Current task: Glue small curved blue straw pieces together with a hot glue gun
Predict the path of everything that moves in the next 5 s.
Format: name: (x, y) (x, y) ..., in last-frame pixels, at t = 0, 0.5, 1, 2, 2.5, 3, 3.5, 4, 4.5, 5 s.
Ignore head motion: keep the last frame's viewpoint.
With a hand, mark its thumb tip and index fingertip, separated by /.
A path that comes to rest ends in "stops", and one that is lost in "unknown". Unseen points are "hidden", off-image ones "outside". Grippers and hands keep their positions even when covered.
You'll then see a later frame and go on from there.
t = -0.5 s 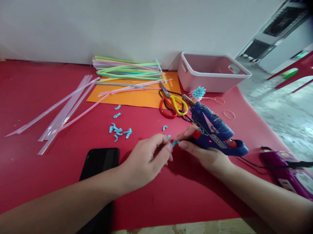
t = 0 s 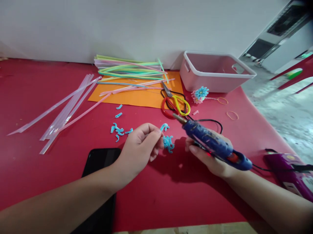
blue hot glue gun: (211, 142) (195, 143) (195, 143) (197, 145) (197, 144) (197, 144) (198, 145) (196, 144) (197, 145) (196, 147)
right hand: (188, 147)/(190, 147) (185, 148)/(191, 150) (188, 152)/(190, 151) (189, 152)/(192, 153) (190, 152)/(193, 153) (189, 152)/(193, 153) (189, 151)/(193, 153) (188, 152)/(194, 152) (188, 153)/(191, 154) (185, 155)/(189, 153)

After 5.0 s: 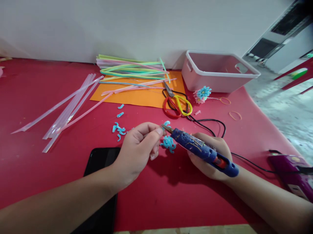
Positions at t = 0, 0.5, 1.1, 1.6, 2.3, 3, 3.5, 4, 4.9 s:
right hand: (187, 155)/(192, 153) (188, 156)/(192, 153) (191, 153)/(195, 152) (191, 153)/(195, 153) (192, 151)/(195, 152) (192, 151)/(195, 150) (190, 154)/(192, 153) (192, 151)/(195, 151) (193, 153)/(197, 154)

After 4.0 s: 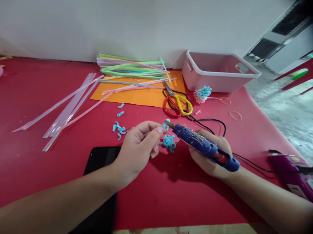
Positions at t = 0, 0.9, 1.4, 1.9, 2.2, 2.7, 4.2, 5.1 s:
blue hot glue gun: (200, 143) (200, 145) (203, 145) (224, 143) (229, 124) (222, 124) hidden (207, 144)
small curved blue straw piece: (165, 124) (165, 123) (166, 123) (170, 127) (184, 147) (180, 149) (166, 121) (167, 123)
left hand: (163, 128)/(161, 136) (162, 128)/(161, 136) (163, 128)/(163, 135) (164, 133)/(165, 140) (178, 149)/(177, 156) (176, 143)/(175, 145) (171, 127)/(165, 134) (169, 129)/(166, 136)
right hand: (192, 150)/(194, 151) (193, 152)/(196, 154) (193, 151)/(196, 153) (194, 145)/(198, 147) (187, 143)/(197, 134) (185, 144)/(190, 140) unknown

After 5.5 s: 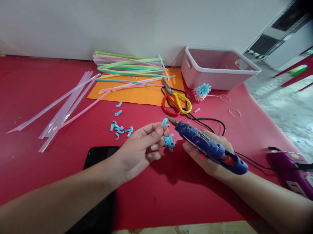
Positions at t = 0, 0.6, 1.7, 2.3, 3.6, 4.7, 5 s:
blue hot glue gun: (204, 142) (202, 143) (196, 141) (193, 144) (200, 152) (202, 150) (202, 154)
left hand: (169, 127)/(164, 135) (169, 127)/(164, 135) (165, 126)/(158, 132) (164, 125)/(159, 133) (168, 126)/(163, 137) stops
right hand: (183, 145)/(189, 147) (183, 148)/(192, 148) (182, 146)/(192, 148) (186, 148)/(188, 146) (187, 149)/(191, 148) (189, 148)/(192, 148) (188, 151)/(193, 151)

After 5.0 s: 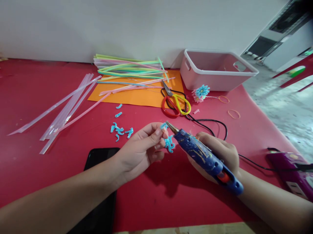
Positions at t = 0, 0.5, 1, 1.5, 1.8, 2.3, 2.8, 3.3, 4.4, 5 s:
blue hot glue gun: (202, 155) (200, 154) (199, 153) (203, 155) (201, 154) (201, 154) (217, 122) (213, 121) (223, 123) (200, 142)
small curved blue straw piece: (164, 125) (163, 126) (163, 125) (164, 127) (164, 127) (163, 126) (181, 149) (182, 151) (179, 139) (164, 123)
left hand: (169, 131)/(161, 137) (169, 130)/(161, 135) (170, 130)/(161, 135) (170, 131)/(160, 134) (169, 131)/(161, 134) (170, 131)/(161, 134) (177, 144)/(176, 151) (179, 148)/(176, 155) (177, 144)/(178, 147) (168, 129)/(164, 134)
right hand: (187, 152)/(192, 153) (187, 151)/(193, 152) (187, 151)/(190, 150) (187, 151)/(191, 153) (186, 152)/(191, 153) (187, 151)/(190, 151) (186, 140)/(188, 139) (186, 146)/(190, 137) (187, 138)/(188, 140) (183, 150)/(192, 152)

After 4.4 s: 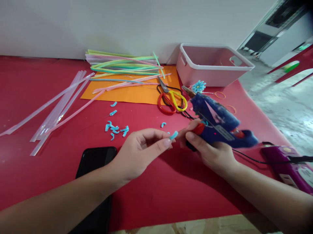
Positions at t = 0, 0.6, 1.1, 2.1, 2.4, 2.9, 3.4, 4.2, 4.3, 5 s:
blue hot glue gun: (219, 118) (196, 138) (196, 139) (189, 144) (190, 144) (190, 145) (189, 148) (193, 142) (192, 142) (189, 148)
small curved blue straw piece: (174, 136) (159, 119) (157, 120) (156, 120) (156, 121) (156, 121) (157, 120) stops
left hand: (172, 141)/(173, 144) (163, 126)/(158, 131) (160, 125)/(156, 132) (156, 126)/(152, 133) (156, 126)/(152, 134) (155, 126)/(153, 134) (156, 126)/(153, 134) (157, 126)/(153, 133) stops
right hand: (183, 134)/(183, 136) (179, 146)/(188, 148) (179, 147)/(187, 149) (181, 146)/(186, 148) (181, 148)/(187, 149) (182, 149)/(188, 152) (180, 151)/(184, 150) (182, 146)/(188, 148) (182, 148)/(187, 148) (181, 152)/(183, 150)

